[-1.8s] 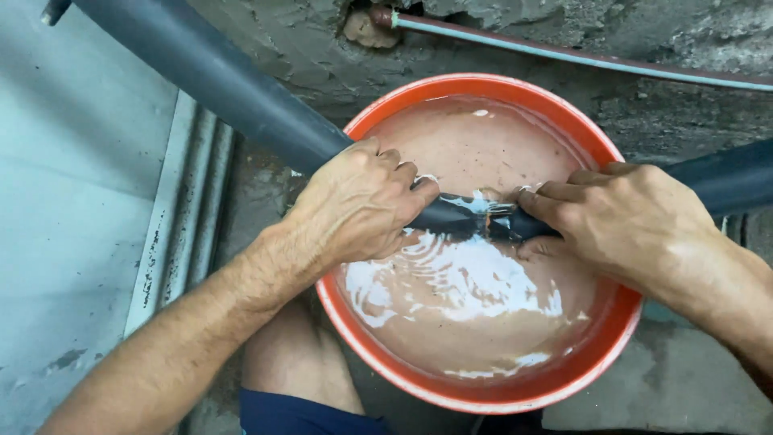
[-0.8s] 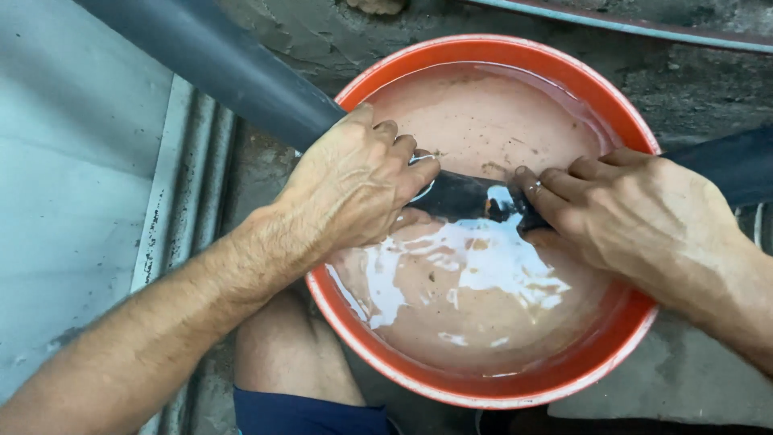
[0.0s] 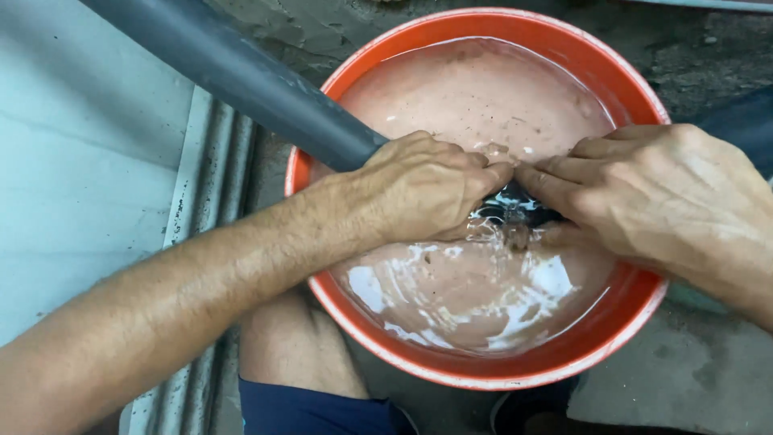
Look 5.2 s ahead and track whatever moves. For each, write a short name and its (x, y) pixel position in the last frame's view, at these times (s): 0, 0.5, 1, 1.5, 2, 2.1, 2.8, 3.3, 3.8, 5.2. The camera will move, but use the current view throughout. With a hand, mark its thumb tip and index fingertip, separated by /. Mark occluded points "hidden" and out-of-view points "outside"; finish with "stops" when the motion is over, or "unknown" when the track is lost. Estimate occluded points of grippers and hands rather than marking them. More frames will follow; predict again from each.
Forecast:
black rubber inner tube: (513, 203) (491, 216) (496, 214) (504, 204) (517, 208) (513, 202) (459, 184) (512, 193) (475, 185) (538, 203)
left hand: (474, 205)/(501, 175) (434, 237)/(502, 184) (439, 192)/(492, 196) (508, 262)/(458, 187) (503, 235)/(483, 185) (477, 217)/(510, 168) (409, 178)/(397, 142) (477, 218)/(484, 156) (392, 161)/(381, 153) (521, 196)/(535, 171)
right hand: (546, 232)/(531, 171) (531, 249)/(520, 174) (545, 244)/(527, 176) (539, 237)/(526, 164) (537, 236)/(544, 179) (547, 233)/(522, 161) (548, 235)/(541, 160) (545, 211)/(521, 144) (558, 239)/(570, 138) (547, 223)/(591, 189)

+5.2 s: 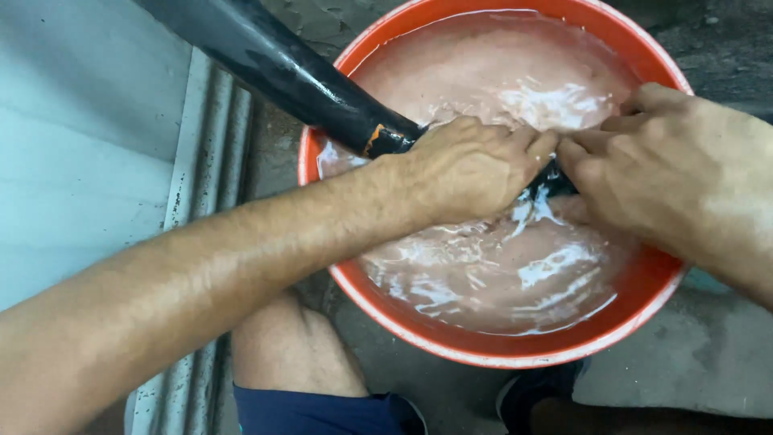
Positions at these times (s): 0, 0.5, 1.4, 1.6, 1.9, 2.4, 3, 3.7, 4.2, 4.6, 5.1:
black rubber inner tube: (543, 179) (470, 167) (494, 153) (481, 153) (488, 161) (485, 170) (482, 166) (467, 162) (469, 163) (474, 164) (473, 169)
left hand: (527, 172)/(539, 146) (380, 174)/(385, 118) (397, 144)/(399, 112) (398, 128)/(400, 123) (407, 133)/(401, 125) (410, 189)/(402, 119) (411, 126)/(392, 125) (368, 159)/(379, 117) (383, 131)/(367, 122) (395, 174)/(381, 110) (398, 163)/(400, 125)
right hand: (552, 199)/(596, 163) (551, 215)/(571, 148) (594, 219)/(606, 93) (594, 212)/(606, 122) (575, 211)/(594, 127) (559, 215)/(593, 167) (558, 213)/(591, 157) (564, 211)/(589, 159) (557, 209)/(579, 150) (536, 216)/(582, 149) (556, 224)/(576, 150)

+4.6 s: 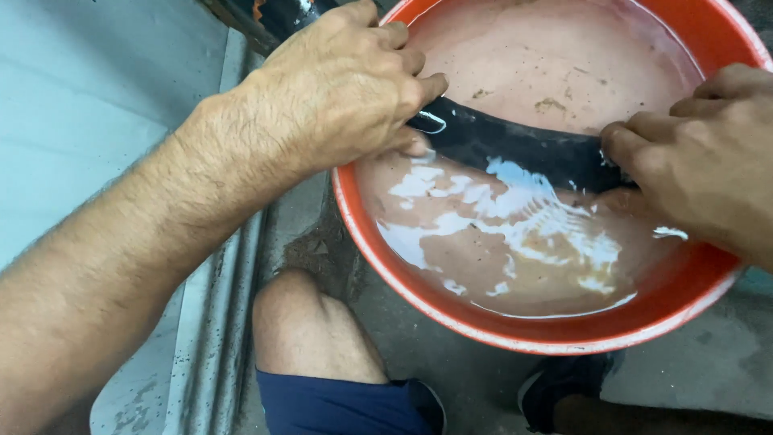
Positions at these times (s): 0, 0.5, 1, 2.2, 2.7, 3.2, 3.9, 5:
black rubber inner tube: (507, 146) (506, 152) (509, 153) (548, 161) (538, 122) (516, 143) (516, 153) (525, 131)
left hand: (423, 155)/(412, 89) (427, 144)/(431, 105) (434, 147)/(444, 106) (501, 191)/(509, 123) (401, 129)/(414, 63) (419, 158)/(410, 88) (417, 120)/(399, 99) (412, 142)/(415, 86)
right hand: (572, 203)/(627, 133) (594, 213)/(621, 134) (598, 215)/(623, 132) (602, 202)/(621, 123) unknown

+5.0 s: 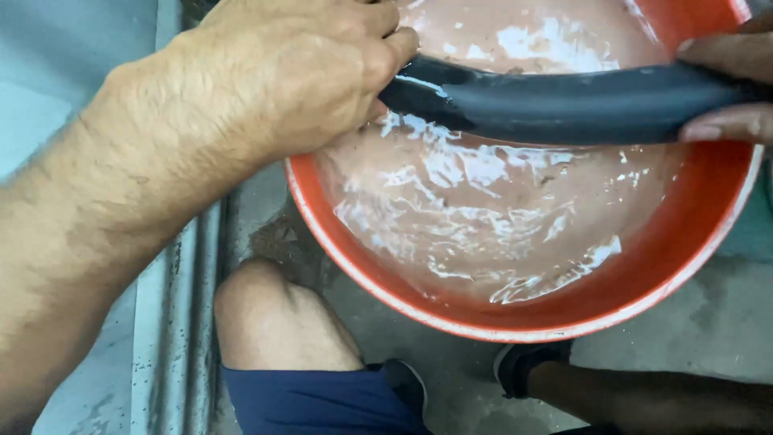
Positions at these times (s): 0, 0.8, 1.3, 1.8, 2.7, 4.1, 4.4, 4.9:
black rubber inner tube: (501, 106) (494, 124) (490, 122) (544, 124) (490, 118) (495, 118) (554, 115) (499, 100)
left hand: (384, 123)/(384, 60) (382, 115)/(367, 70) (390, 88)/(368, 72) (523, 185)/(501, 95) (391, 105)/(380, 75) (391, 144)/(372, 69) (552, 172)/(540, 80) (401, 120)/(393, 51)
right hand: (700, 139)/(684, 39) (609, 166)/(617, 99) (614, 160)/(619, 92) (615, 154)/(620, 73) (610, 174)/(610, 77) (585, 162)/(611, 86) (574, 165)/(598, 52) (670, 140)/(662, 43)

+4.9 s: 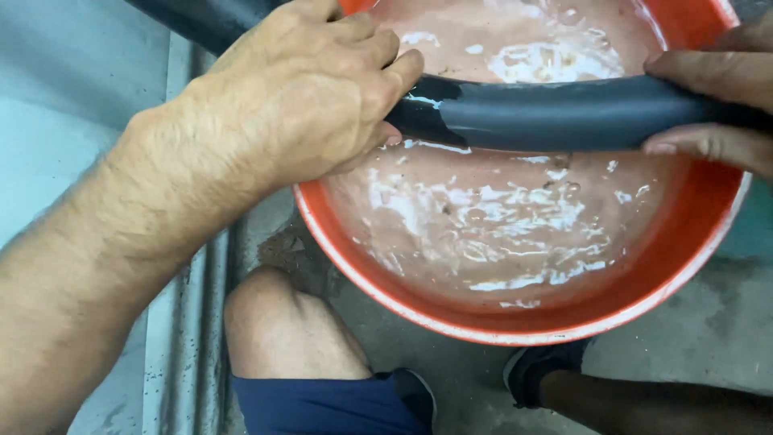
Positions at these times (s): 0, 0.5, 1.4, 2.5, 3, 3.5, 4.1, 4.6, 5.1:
black rubber inner tube: (495, 116) (497, 132) (492, 134) (493, 107) (483, 127) (486, 128) (484, 130) (477, 129) (489, 131)
left hand: (399, 138)/(390, 73) (396, 120)/(383, 91) (411, 154)/(381, 88) (374, 135)/(369, 76) (388, 141)/(376, 85) (383, 122)/(379, 84) (393, 128)/(385, 84) (396, 154)/(362, 86) (417, 151)/(400, 101)
right hand: (667, 151)/(654, 58) (606, 173)/(609, 89) (583, 166)/(605, 104) (662, 142)/(647, 40) (594, 164)/(598, 84) (574, 171)/(600, 102) (578, 171)/(593, 92) (568, 170)/(582, 104) (573, 169)/(589, 104)

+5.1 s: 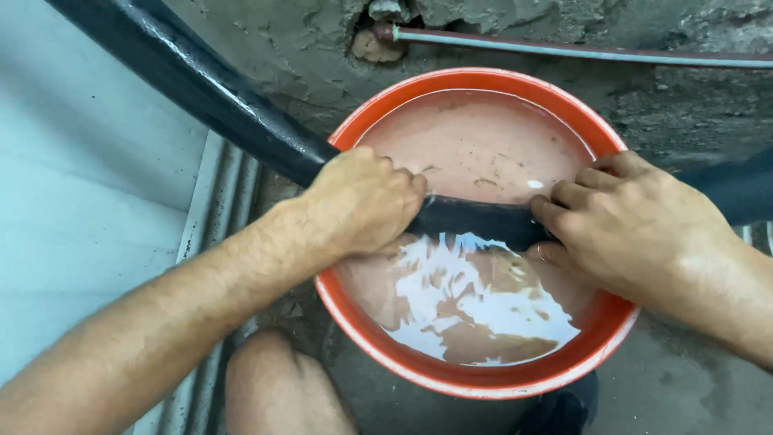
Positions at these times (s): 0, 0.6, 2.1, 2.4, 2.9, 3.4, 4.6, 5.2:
black rubber inner tube: (471, 221) (462, 224) (465, 234) (467, 233) (467, 234) (468, 234) (486, 236) (465, 235)
left hand: (415, 235)/(401, 196) (366, 202)/(384, 191) (383, 218)/(368, 198) (382, 206)/(369, 198) (381, 201)/(369, 196) (381, 200)/(368, 197) (461, 264)/(442, 212) (366, 201)/(364, 198)
right hand: (539, 254)/(546, 205) (578, 279)/(581, 189) (553, 273)/(567, 223) (548, 272)/(572, 232) (541, 266)/(578, 232) (551, 266)/(579, 234) (514, 277)/(521, 196) (564, 277)/(564, 207)

